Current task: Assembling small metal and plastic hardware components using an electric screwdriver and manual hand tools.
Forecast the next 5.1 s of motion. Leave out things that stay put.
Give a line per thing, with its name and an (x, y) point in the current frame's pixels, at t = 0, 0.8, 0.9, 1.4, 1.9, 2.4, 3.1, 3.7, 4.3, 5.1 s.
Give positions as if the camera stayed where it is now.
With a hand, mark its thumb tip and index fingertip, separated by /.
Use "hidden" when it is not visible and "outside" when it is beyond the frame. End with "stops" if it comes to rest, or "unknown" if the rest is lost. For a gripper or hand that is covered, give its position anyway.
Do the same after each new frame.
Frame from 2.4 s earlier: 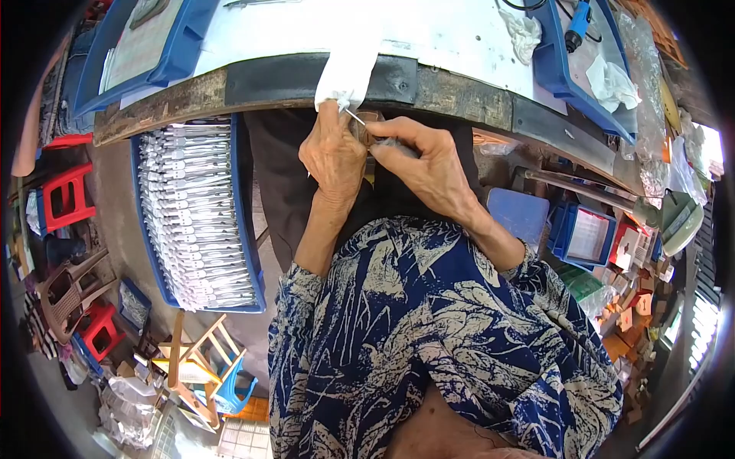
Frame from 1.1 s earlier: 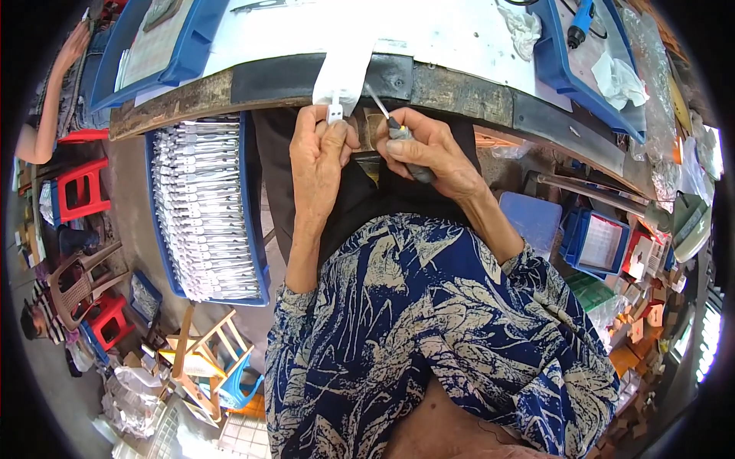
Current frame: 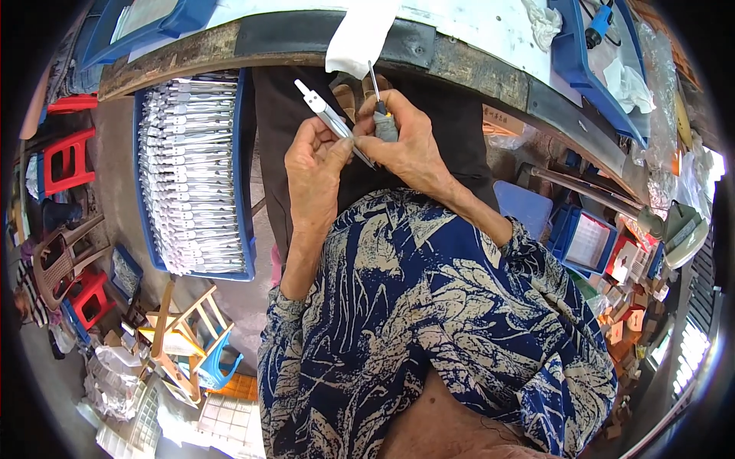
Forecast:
gray-handled manual screwdriver: (384, 119) (394, 124) (394, 125) (401, 128) (370, 139) (365, 153) (372, 148) (365, 147) (357, 151) (356, 129)
metal drawing compass with white head: (334, 123) (342, 130) (342, 131) (349, 133) (324, 145) (215, 214) (223, 254) hidden hidden hidden
left hand: (351, 137)/(342, 120) (355, 144)/(344, 123) (355, 145)/(341, 123) (360, 148)/(343, 124) (318, 136)/(320, 130) (203, 204)/(193, 196) (207, 247)/(197, 247) (203, 254)/(185, 256) (287, 153)/(274, 134) (318, 137)/(311, 116)
right hand: (359, 137)/(365, 118) (371, 144)/(376, 126) (372, 144)/(376, 127) (377, 146)/(381, 130) (351, 163)/(350, 148) (358, 174)/(355, 161) (366, 169)/(362, 157) (363, 171)/(361, 158) (357, 172)/(354, 154) (353, 148)/(348, 135)

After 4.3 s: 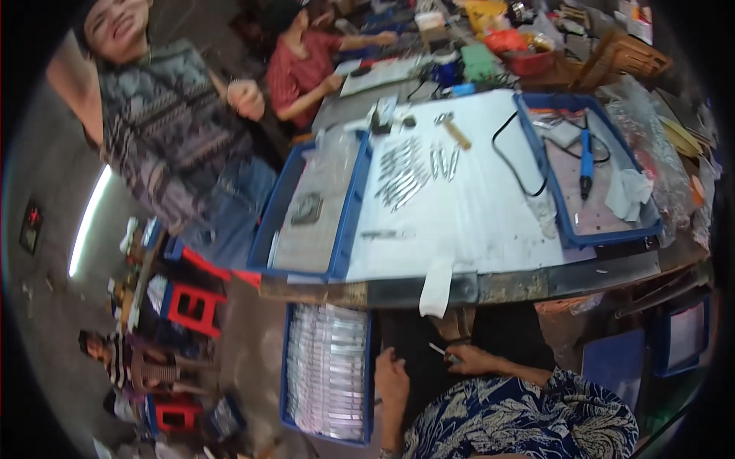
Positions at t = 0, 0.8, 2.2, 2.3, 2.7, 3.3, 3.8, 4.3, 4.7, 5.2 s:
gray-handled manual screwdriver: (449, 356) (450, 340) (458, 336) (457, 336) (454, 335) (456, 338) (459, 328) (454, 323) (454, 334) (452, 356)
left hand: (400, 360)/(391, 348) (421, 349)/(415, 336) (430, 351)/(426, 341) (431, 352)/(428, 341) (434, 348)/(431, 337) (441, 347)/(439, 337) (415, 334)/(407, 320) (414, 333)/(404, 320) (414, 332)/(403, 316) (413, 336)/(412, 322)
right hand: (450, 370)/(448, 358) (449, 354)/(445, 345) (455, 349)/(449, 336) (456, 349)/(449, 337) (455, 347)/(447, 335) (457, 352)/(449, 338) (462, 339)/(455, 325) (454, 329)/(454, 323) (452, 326)/(453, 321) (451, 370)/(445, 358)

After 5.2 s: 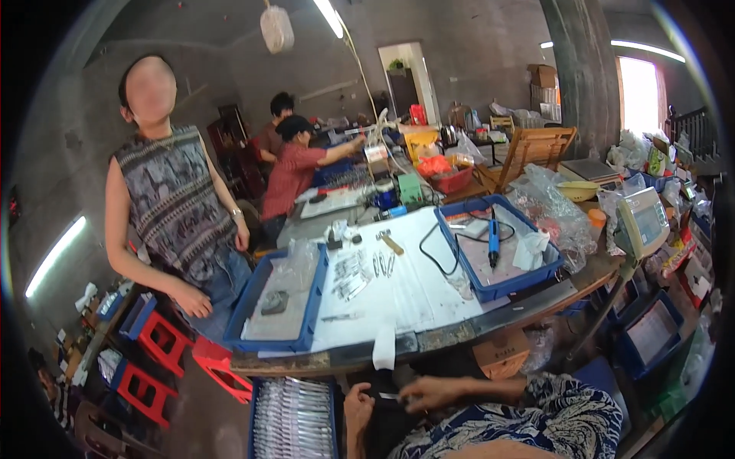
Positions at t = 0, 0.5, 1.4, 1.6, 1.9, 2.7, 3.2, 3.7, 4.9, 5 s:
gray-handled manual screwdriver: (408, 398) (332, 153) (415, 365) (435, 405) (433, 406) (432, 408) (430, 411) (426, 409) stops
left hand: (371, 402)/(369, 391) (378, 405)/(378, 396) (379, 407)/(378, 399) (375, 409)/(375, 401) (373, 369)/(373, 354) (389, 329)/(377, 316) (378, 324)/(366, 314) (400, 327)/(403, 326) (347, 316)/(349, 310) (348, 318)/(350, 311)
right hand: (410, 408)/(403, 403) (335, 161)/(324, 145) (424, 373)/(412, 366) (431, 412)/(424, 407) (428, 413)/(426, 409) (427, 414)/(426, 408) (427, 415)/(427, 410) (423, 416)/(422, 408) stops

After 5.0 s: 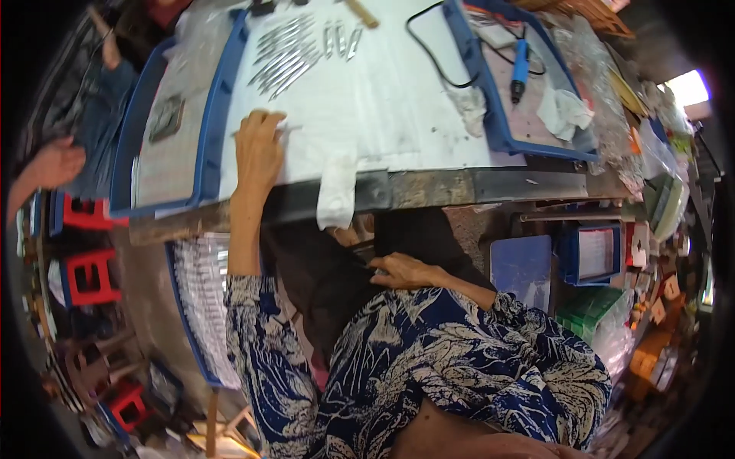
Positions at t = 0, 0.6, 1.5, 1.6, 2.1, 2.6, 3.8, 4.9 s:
gray-handled manual screwdriver: (380, 271) (377, 266) (449, 8) outside (443, 8) (440, 14) (415, 250) (394, 216)
metal drawing compass with white head: (279, 131) (272, 131) (306, 149) (313, 173) (320, 225) (334, 229) (336, 239) (332, 232)
left hand: (282, 130)/(286, 118) (286, 135)/(290, 123) (301, 154)/(301, 140) (313, 178)/(306, 167) (330, 224)/(321, 211) (340, 230)/(335, 219) (342, 222)/(341, 215) (338, 234)/(336, 226)
right hand: (376, 278)/(375, 263) (373, 280)/(371, 267) (431, 13)/outside (392, 5)/outside (424, 9)/outside (432, 31)/(429, 15) (408, 263)/(399, 249) (387, 229)/(379, 202)

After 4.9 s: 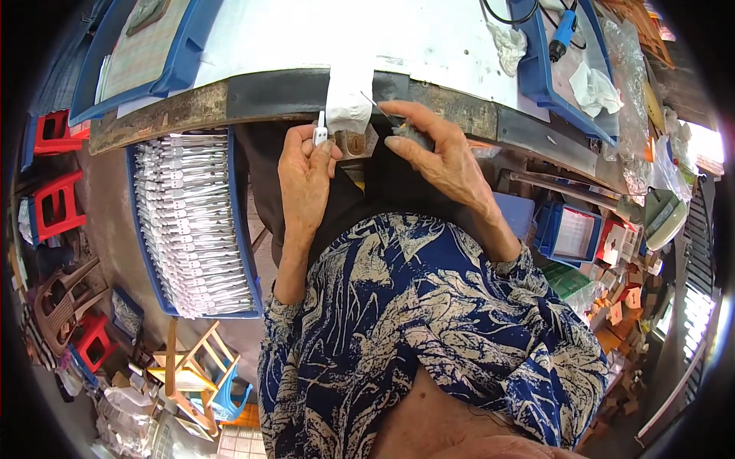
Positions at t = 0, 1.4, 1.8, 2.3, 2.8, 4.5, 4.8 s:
gray-handled manual screwdriver: (404, 130) (404, 141) (403, 151) (404, 153) (398, 144) (394, 150) (388, 148)
metal drawing compass with white head: (320, 139) (346, 126) (346, 126) (344, 127) (348, 126) (342, 127) (333, 123)
left hand: (327, 143)/(326, 133) (352, 132)/(359, 129) (351, 128)/(357, 126) (347, 129)/(350, 124) (349, 128)/(348, 120) (347, 128)/(344, 119) (341, 125)/(337, 122)
right hand: (394, 143)/(387, 110) (396, 151)/(387, 128) (397, 160)/(388, 137) (396, 162)/(387, 138) (409, 163)/(387, 136) (389, 154)/(379, 142) (385, 151)/(374, 140)

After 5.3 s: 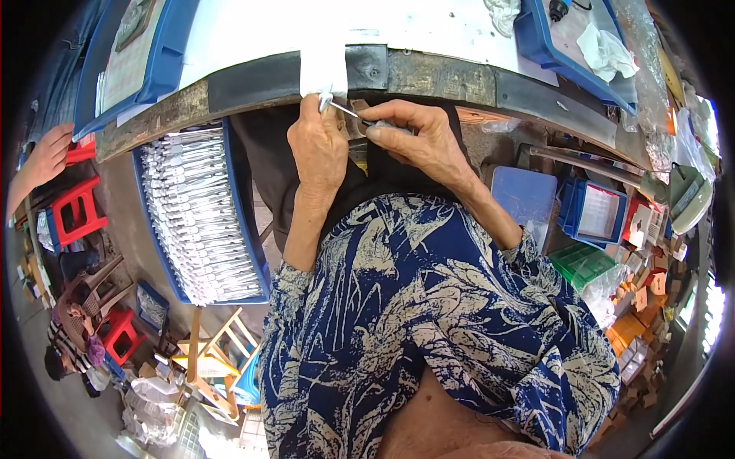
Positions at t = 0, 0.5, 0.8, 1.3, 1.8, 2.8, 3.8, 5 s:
gray-handled manual screwdriver: (381, 125) (383, 126) (384, 125) (386, 120) (384, 127) (380, 130) (388, 126) (353, 149)
metal drawing compass with white head: (325, 103) (326, 103) (330, 100) (335, 103) (337, 99) (333, 99) (325, 93) (311, 157)
left hand: (327, 104)/(329, 104) (327, 104)/(329, 101) (330, 103)/(330, 99) (340, 107)/(335, 100) (340, 112)/(333, 101) (337, 103)/(334, 101) (329, 97)/(325, 93) (294, 137)/(302, 124)
right hand: (375, 134)/(362, 120) (375, 134)/(364, 118) (377, 135)/(368, 117) (396, 145)/(369, 114) (378, 137)/(367, 126) (368, 133)/(361, 120) (371, 111)/(353, 107) (333, 173)/(342, 154)

